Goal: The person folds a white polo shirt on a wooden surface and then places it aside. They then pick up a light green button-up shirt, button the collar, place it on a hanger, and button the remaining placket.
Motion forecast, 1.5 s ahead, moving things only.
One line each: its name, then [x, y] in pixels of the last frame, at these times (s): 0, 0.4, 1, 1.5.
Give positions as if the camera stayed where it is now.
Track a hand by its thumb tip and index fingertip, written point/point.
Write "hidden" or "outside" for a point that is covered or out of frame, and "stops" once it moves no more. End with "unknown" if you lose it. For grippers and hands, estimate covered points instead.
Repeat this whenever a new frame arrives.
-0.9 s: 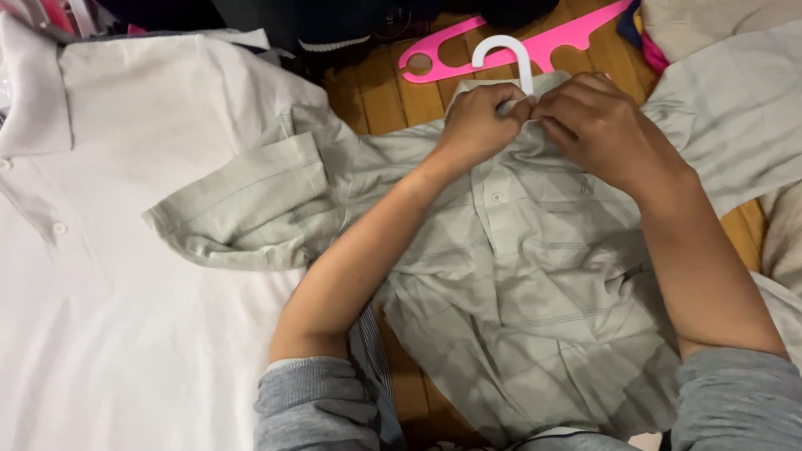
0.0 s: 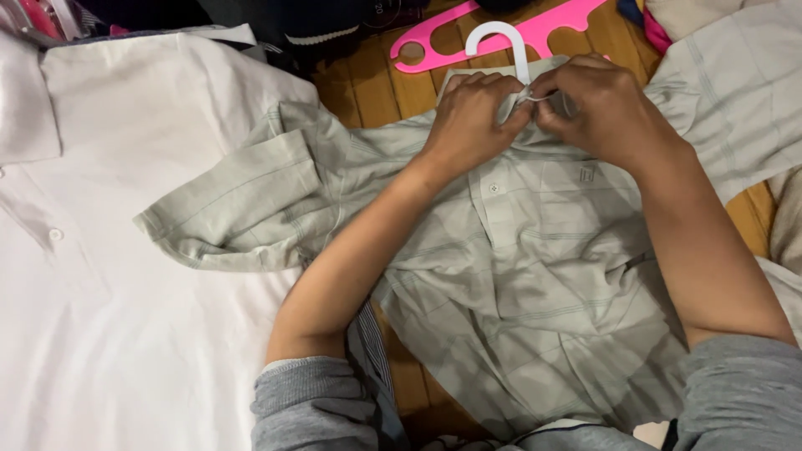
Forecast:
left hand: [527, 107]/[525, 98] [530, 107]/[532, 92] [528, 108]/[532, 99] [533, 108]/[531, 78]

